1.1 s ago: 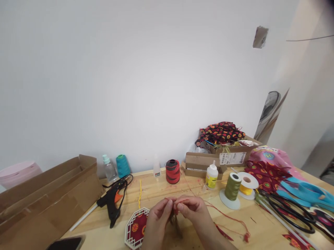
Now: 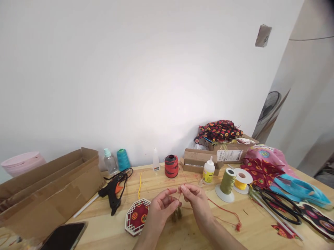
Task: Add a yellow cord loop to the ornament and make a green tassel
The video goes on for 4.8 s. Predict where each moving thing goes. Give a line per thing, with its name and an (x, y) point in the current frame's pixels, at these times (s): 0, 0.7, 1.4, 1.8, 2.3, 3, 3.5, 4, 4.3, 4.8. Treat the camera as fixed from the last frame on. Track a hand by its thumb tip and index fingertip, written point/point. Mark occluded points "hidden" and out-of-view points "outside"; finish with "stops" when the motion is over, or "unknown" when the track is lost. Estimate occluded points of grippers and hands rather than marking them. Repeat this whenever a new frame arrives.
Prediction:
green thread tassel: (177, 213) (171, 209) (177, 219) (165, 228) (167, 236) (165, 219) (181, 208) (185, 187) (177, 212) (166, 226)
thin red cord with knotted end: (220, 208) (217, 205) (221, 211) (228, 213) (182, 204) (189, 214) (216, 207) (216, 210) (212, 210) (204, 214)
left hand: (180, 200)/(178, 191) (171, 191)/(175, 201) (179, 199)/(184, 192) (174, 193)/(183, 190) (177, 183)/(186, 197) (181, 196)/(182, 209) (186, 202)/(191, 201) (180, 194)/(181, 170) (181, 187)/(193, 197) (177, 198)/(185, 210)
right hand: (181, 187)/(180, 192) (177, 197)/(173, 207) (182, 188)/(179, 190) (193, 175)/(180, 171) (185, 197)/(177, 191) (182, 188)/(168, 187) (190, 178)/(192, 186) (189, 175)/(189, 182) (183, 185)/(185, 197) (183, 193)/(186, 203)

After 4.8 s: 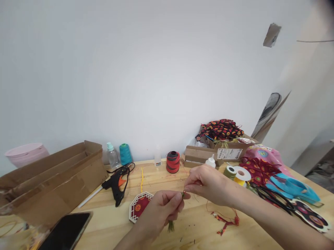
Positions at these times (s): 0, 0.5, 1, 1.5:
green thread tassel: (173, 218) (163, 223) hidden hidden
thin red cord with knotted end: (209, 208) (195, 201) (211, 193) (209, 192)
left hand: (183, 193)/(190, 204) (176, 197)/(179, 206) (176, 198)/(179, 209) (176, 200)/(179, 200)
right hand: (188, 188)/(190, 198) (190, 182)/(186, 193) (181, 204)/(178, 195) (178, 202)/(176, 207)

